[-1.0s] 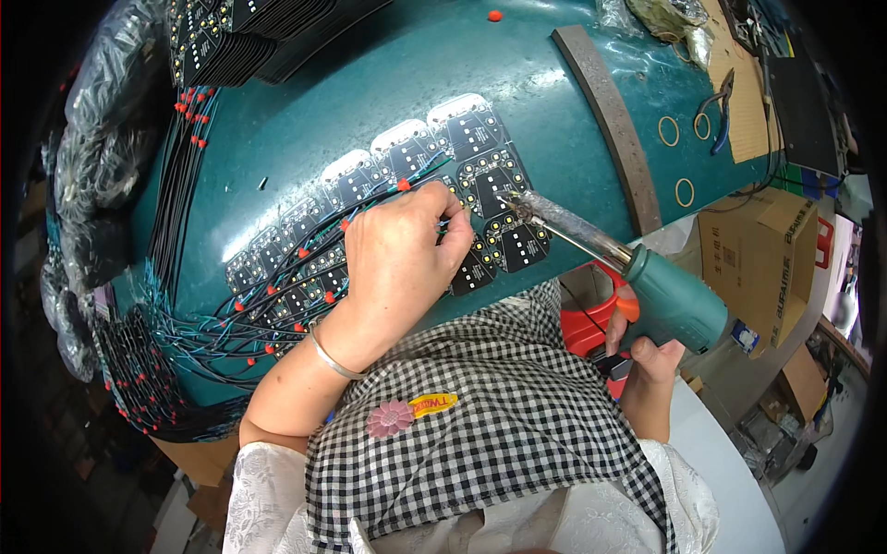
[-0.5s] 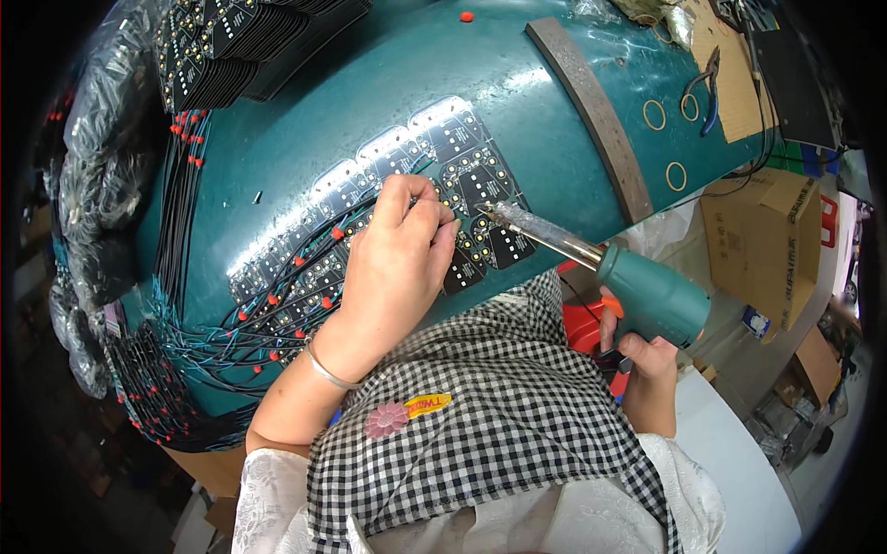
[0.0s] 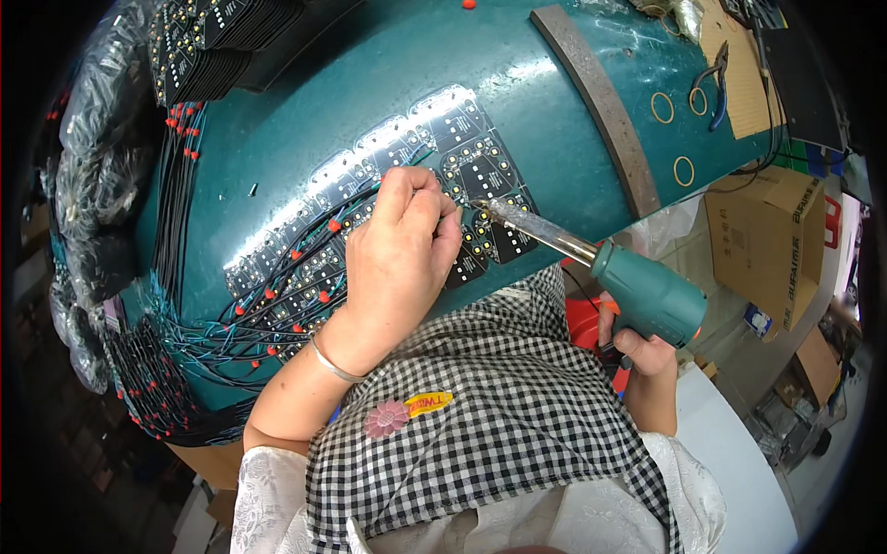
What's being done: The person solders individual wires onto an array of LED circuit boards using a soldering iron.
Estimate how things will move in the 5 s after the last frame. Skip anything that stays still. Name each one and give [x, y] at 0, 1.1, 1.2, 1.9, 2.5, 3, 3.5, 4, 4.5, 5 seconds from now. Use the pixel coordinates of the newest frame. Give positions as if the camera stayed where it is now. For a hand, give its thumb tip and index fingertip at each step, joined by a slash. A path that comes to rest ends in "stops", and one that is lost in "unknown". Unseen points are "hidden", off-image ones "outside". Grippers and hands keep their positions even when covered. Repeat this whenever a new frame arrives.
green soldering gun: [635, 285] [674, 268] [675, 262] [670, 255] [679, 270] [656, 294] [645, 305] [636, 307] [669, 301] [660, 306]
black wire with red bead: [457, 205] [441, 229] [410, 234] stops
black wire with red bead: hidden hidden hidden [182, 140] [368, 320] [441, 251] [472, 241] [468, 239] [462, 248] [473, 241]
left hand: [448, 215]/[444, 208] [438, 235]/[431, 225] [429, 239]/[421, 228] [190, 145]/[189, 150] [369, 362]/[364, 364] [458, 243]/[452, 242] [468, 245]/[458, 249] [467, 244]/[458, 248] [468, 248]/[460, 250] [474, 259]/[465, 255]
right hand: [617, 349]/[606, 285] [642, 325]/[631, 250] [647, 324]/[636, 250] [643, 321]/[637, 246] [651, 330]/[644, 261] [643, 350]/[635, 281] [628, 368]/[622, 302] [615, 355]/[614, 306] [649, 356]/[639, 290] [643, 364]/[634, 298]

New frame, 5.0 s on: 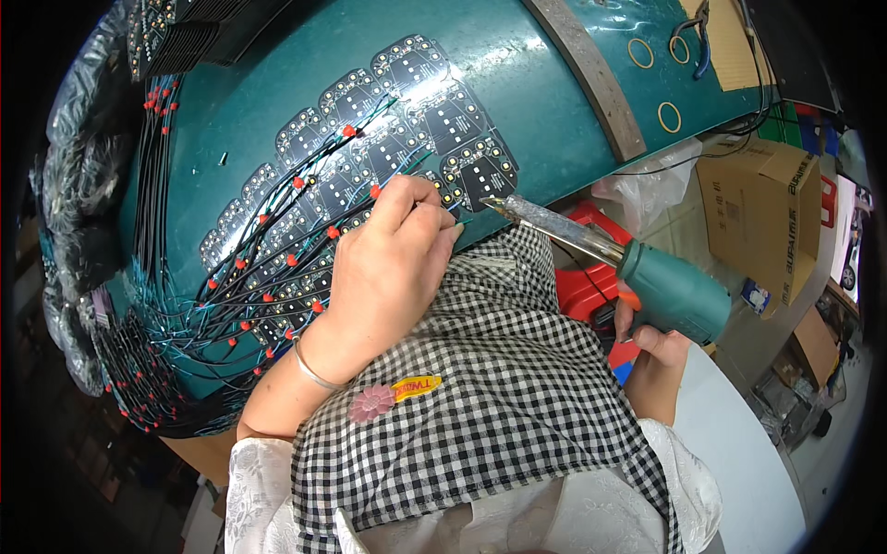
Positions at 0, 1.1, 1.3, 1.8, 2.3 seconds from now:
green soldering gun: [660, 284] [642, 291] [670, 283] [666, 275] [734, 161]
black wire with red bead: [452, 211] [451, 209] [451, 209] [452, 209] [431, 239]
left hand: [453, 230]/[441, 225] [453, 220]/[438, 224] [456, 221]/[440, 224] [452, 223]/[442, 224] [316, 315]/[261, 217]
right hand: [641, 347]/[631, 274] [609, 331]/[613, 299] [640, 337]/[633, 284] [648, 336]/[637, 263] [760, 216]/[701, 150]

